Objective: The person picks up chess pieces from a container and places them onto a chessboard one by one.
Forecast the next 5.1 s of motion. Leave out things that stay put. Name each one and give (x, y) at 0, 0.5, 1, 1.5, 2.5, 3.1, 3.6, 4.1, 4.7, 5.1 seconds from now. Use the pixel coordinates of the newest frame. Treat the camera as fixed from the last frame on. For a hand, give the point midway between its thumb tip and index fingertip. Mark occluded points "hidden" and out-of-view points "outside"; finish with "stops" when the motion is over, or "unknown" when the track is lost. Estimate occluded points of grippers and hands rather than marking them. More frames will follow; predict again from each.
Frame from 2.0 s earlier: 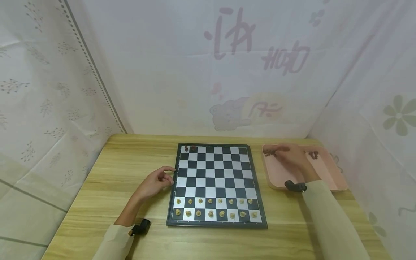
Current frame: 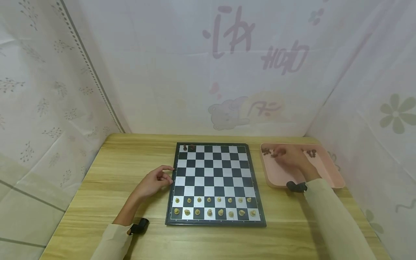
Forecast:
dark brown chess bishop: (274, 155) (271, 152) (264, 151) (252, 145) (224, 141) (210, 144) (203, 146) stops
right hand: (284, 157) (280, 153) (274, 150) (259, 146) (230, 143) (217, 145) (210, 148) (207, 148) (211, 148) (223, 146)

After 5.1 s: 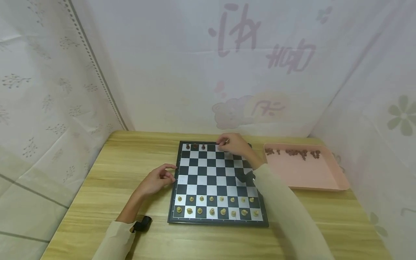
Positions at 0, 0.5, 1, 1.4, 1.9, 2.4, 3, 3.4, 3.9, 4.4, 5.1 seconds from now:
right hand: (225, 146) (251, 146) (280, 148) (302, 150) (316, 154) (312, 156) (311, 157) (311, 158) (311, 157) (312, 156) (308, 157)

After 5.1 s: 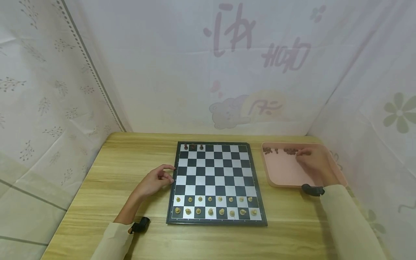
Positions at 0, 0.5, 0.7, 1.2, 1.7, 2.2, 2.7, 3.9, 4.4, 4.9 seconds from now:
tall dark brown chess piece: (298, 154) (298, 154) (298, 154) (297, 153) (293, 153) (286, 152) (274, 149) (244, 142) (233, 140) (223, 139)
right hand: (306, 155) (306, 157) (306, 156) (305, 154) (302, 152) (294, 150) (283, 148) (250, 143) (239, 142) (230, 140)

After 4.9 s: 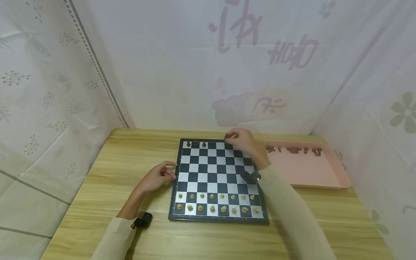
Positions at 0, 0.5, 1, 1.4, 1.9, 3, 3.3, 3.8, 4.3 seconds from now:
tall dark brown chess piece: (226, 137) (218, 138) (213, 141) (212, 143) stops
right hand: (233, 138) (225, 139) (220, 142) (219, 144) (219, 145) (250, 143) (267, 143) (296, 143) (316, 142)

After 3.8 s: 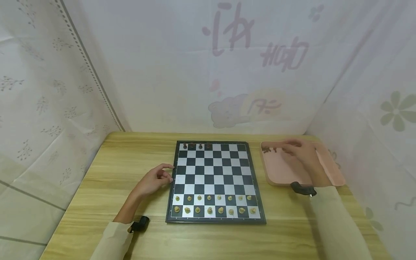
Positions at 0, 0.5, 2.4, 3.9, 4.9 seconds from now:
tall dark brown chess piece: (301, 150) (301, 150) (301, 151) (286, 150) (264, 142)
right hand: (291, 143) (311, 142) (312, 151) (297, 148) (271, 143)

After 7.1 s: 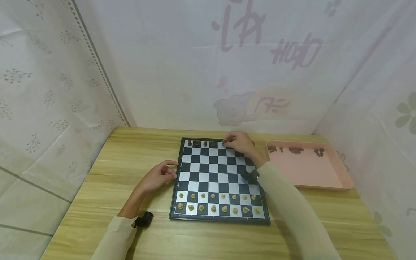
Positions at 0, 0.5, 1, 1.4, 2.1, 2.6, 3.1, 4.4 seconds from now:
right hand: (231, 143) (230, 144) (230, 144) (232, 144) (252, 143) (275, 144) (299, 144) (328, 147)

